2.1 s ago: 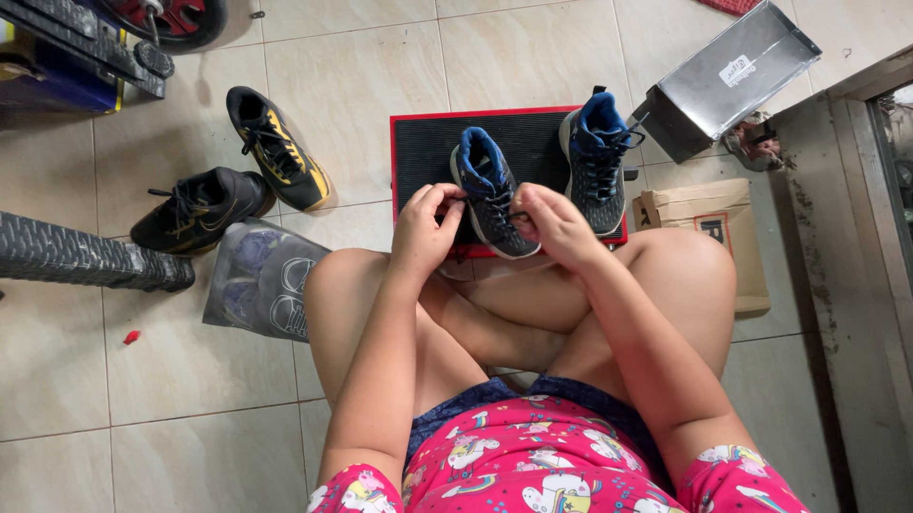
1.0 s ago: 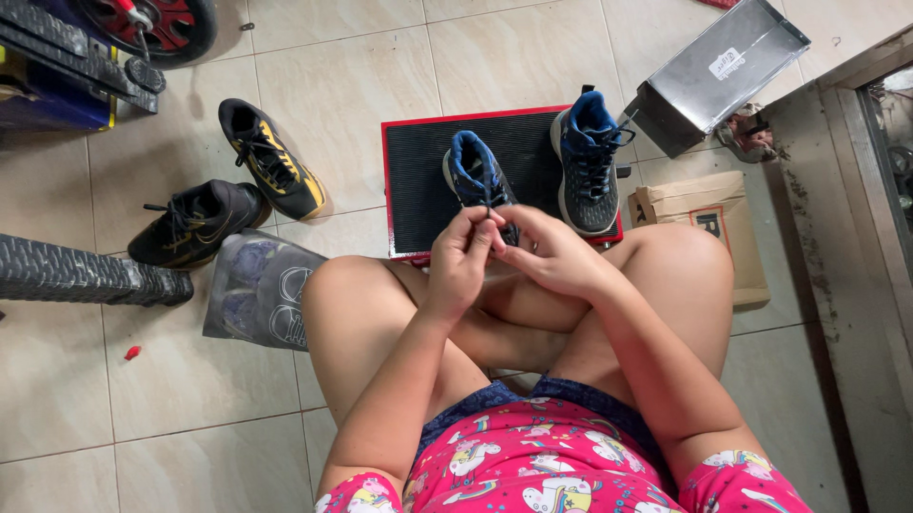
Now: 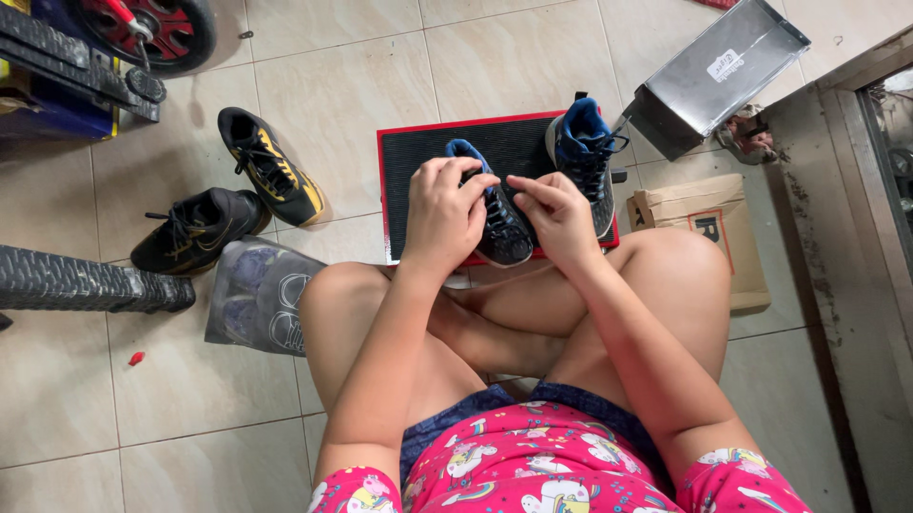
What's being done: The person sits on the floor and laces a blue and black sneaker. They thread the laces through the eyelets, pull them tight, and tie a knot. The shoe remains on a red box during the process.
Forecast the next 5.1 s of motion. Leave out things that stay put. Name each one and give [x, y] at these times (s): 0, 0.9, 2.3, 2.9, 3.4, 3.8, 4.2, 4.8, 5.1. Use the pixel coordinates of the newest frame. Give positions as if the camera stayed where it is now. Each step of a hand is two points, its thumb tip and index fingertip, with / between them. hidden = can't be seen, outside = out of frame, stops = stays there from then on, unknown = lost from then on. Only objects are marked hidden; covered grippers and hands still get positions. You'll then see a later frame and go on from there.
left hand: [482, 197]/[493, 182] [492, 194]/[494, 188] [488, 193]/[481, 171] [483, 187]/[480, 166] [484, 190]/[480, 168] [487, 189]/[486, 171] [477, 187]/[468, 178] [455, 211]/[447, 211] [452, 208]/[447, 204]
right hand: [518, 199]/[513, 179] [501, 202]/[512, 198] [496, 195]/[498, 180] [521, 161]/[520, 152] [507, 203]/[517, 182] [534, 171]/[525, 176] [547, 170]/[548, 155] [519, 192]/[521, 189] [520, 194]/[519, 188]

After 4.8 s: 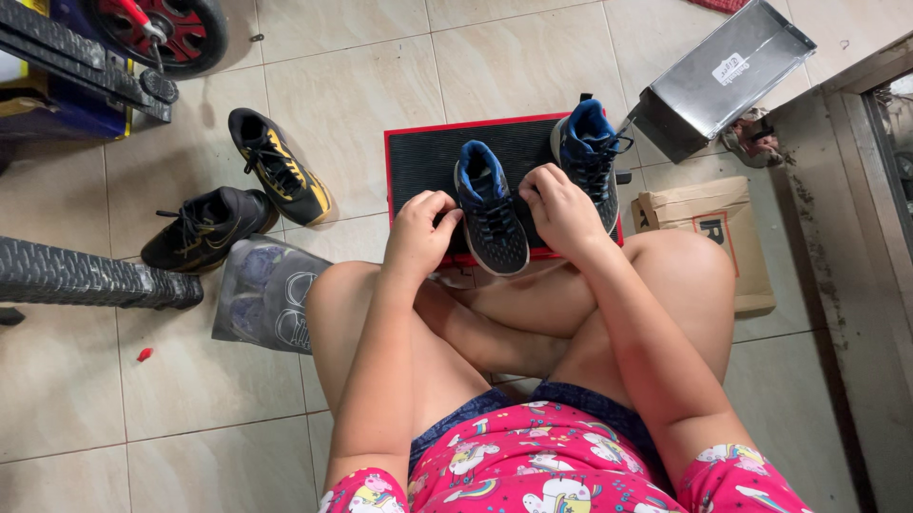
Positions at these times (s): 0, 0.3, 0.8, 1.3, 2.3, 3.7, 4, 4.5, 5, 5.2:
dark shoelace: [494, 215] [491, 214] [485, 214] [491, 220] [485, 220] [483, 224] [482, 224] [471, 213] [482, 223] [480, 222]
left hand: [459, 212]/[452, 212] [456, 209]/[452, 205] [459, 191]/[449, 181] [480, 189]/[481, 181] [476, 172]/[487, 168] [470, 207]/[471, 187] [470, 207]/[465, 202] [382, 188]/[389, 189] [449, 220]/[438, 197] [465, 208]/[457, 202]
right hand: [524, 193]/[526, 191] [525, 196]/[524, 190] [524, 198]/[516, 172] [507, 203]/[497, 192] [532, 200]/[526, 162] [486, 205]/[480, 188] [485, 202]/[479, 184] [517, 192]/[501, 169] stops

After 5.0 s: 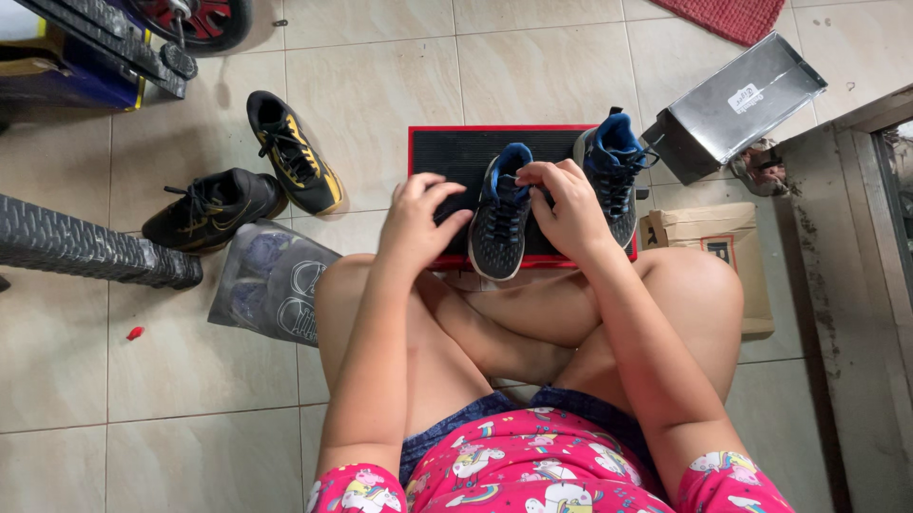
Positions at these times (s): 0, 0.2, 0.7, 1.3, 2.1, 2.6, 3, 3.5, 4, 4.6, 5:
blue and black sneaker: [501, 212] [501, 213] [509, 196] [509, 189] [505, 203] stops
dark shoelace: [501, 218] [498, 217] [468, 207] [465, 208] [501, 215] [510, 224] [514, 224] [517, 217] [519, 212] [512, 205] [513, 207]
left hand: [468, 213]/[460, 189] [485, 202]/[478, 195] [470, 205]/[476, 189] [463, 214]/[470, 198] [494, 226]/[488, 224] [473, 216]/[479, 215] [517, 231]/[519, 205] [501, 223]/[497, 222] [521, 222]/[517, 218] [508, 193]/[504, 191] [512, 197]/[510, 190]
right hand: [535, 193]/[523, 172] [535, 193]/[523, 173] [483, 236]/[470, 210] [483, 221]/[479, 211] [488, 249]/[494, 238] [600, 235]/[583, 246] [543, 247]/[536, 236] [548, 226]/[549, 222] [529, 214]/[531, 209] [526, 201]/[522, 186] [526, 205]/[531, 183]

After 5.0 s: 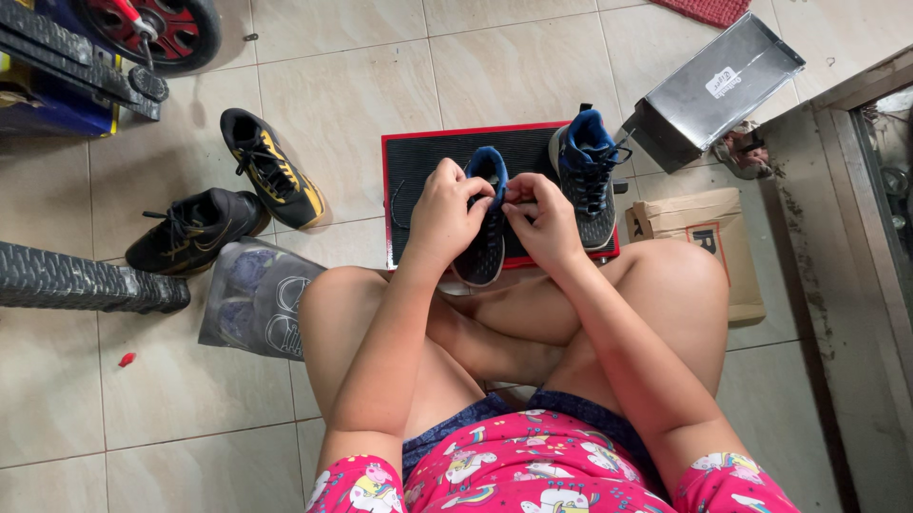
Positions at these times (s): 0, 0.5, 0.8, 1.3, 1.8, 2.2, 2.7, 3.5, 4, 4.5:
dark shoelace: [492, 212] [496, 210] [488, 218] [487, 219] [489, 215] [488, 215] [494, 211] [502, 251] [490, 227] [488, 217]
left hand: [491, 202]/[488, 195] [477, 185]/[481, 189] [458, 194]/[456, 181] [459, 218]/[456, 204] [452, 206]/[446, 203] [443, 215]/[439, 212] [448, 211]/[446, 203] [483, 282]/[487, 293] [478, 257]/[490, 247] [472, 197]/[462, 195]
right hand: [506, 208]/[509, 187] [563, 185]/[560, 182] [594, 179]/[586, 178] [510, 205]/[515, 203] [568, 190]/[564, 194] [580, 185]/[580, 194] [601, 222]/[589, 225] [580, 233]/[572, 230] [562, 211]/[551, 205] [506, 203]/[509, 193]

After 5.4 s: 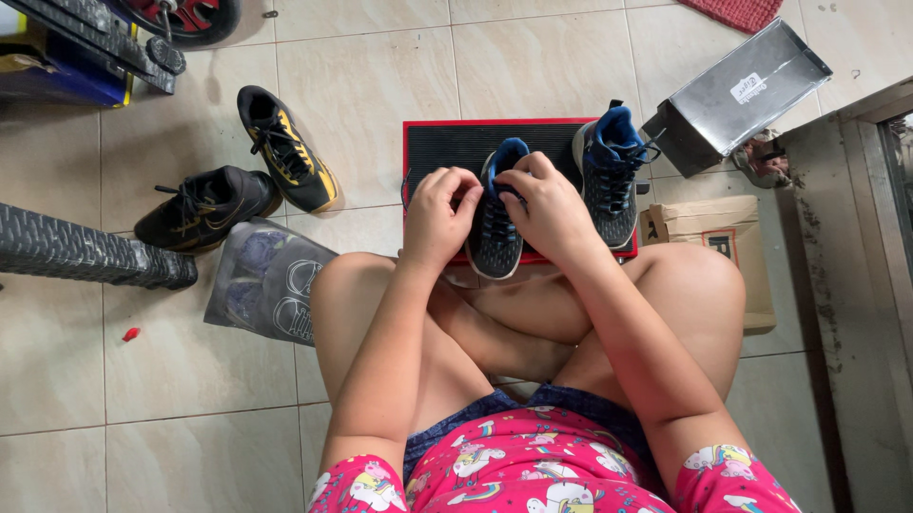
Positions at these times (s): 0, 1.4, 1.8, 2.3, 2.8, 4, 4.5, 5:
blue and black sneaker: [496, 209] [494, 200] [497, 191] [497, 191] [497, 191] [501, 211] stops
dark shoelace: [495, 214] [493, 203] [496, 200] [491, 208] [496, 188] [507, 208] stops
left hand: [477, 189]/[472, 188] [469, 202]/[462, 189] [491, 205]/[492, 215] [478, 195]/[475, 205] [527, 226]/[531, 215] [504, 182]/[499, 179] [509, 187]/[508, 185] [495, 183]/[499, 173]
right hand: [505, 198]/[500, 180] [528, 199]/[512, 171] [485, 233]/[479, 221] [503, 230]/[489, 243] [512, 242]/[516, 233] [527, 198]/[518, 179] [524, 203]/[523, 186] [542, 196]/[543, 189]

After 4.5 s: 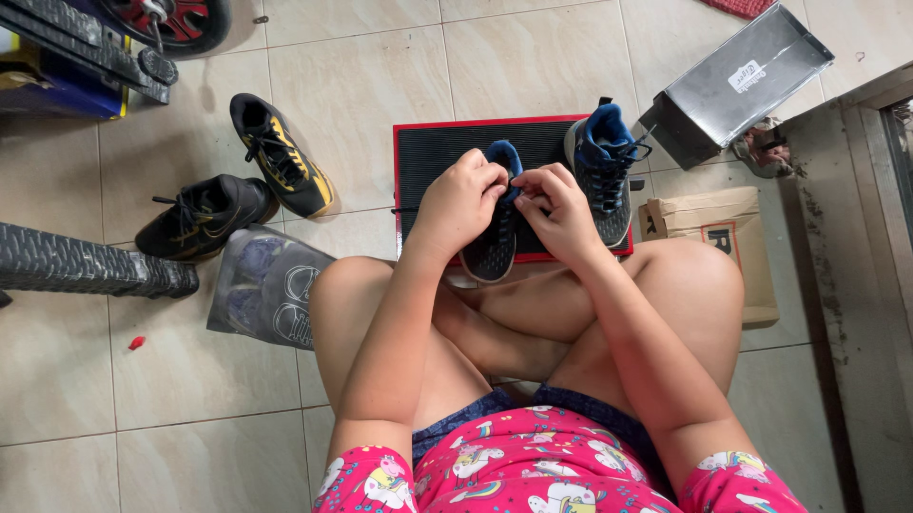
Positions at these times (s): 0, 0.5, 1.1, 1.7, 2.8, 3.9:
left hand: [502, 186]/[501, 183] [488, 182]/[491, 172] [469, 192]/[465, 188] [493, 173]/[503, 168] [499, 189]/[504, 186] [486, 234]/[498, 246]
right hand: [518, 201]/[517, 184] [535, 193]/[535, 187] [517, 204]/[524, 190] [510, 207]/[507, 184] [528, 199]/[513, 167] [518, 232]/[506, 237]

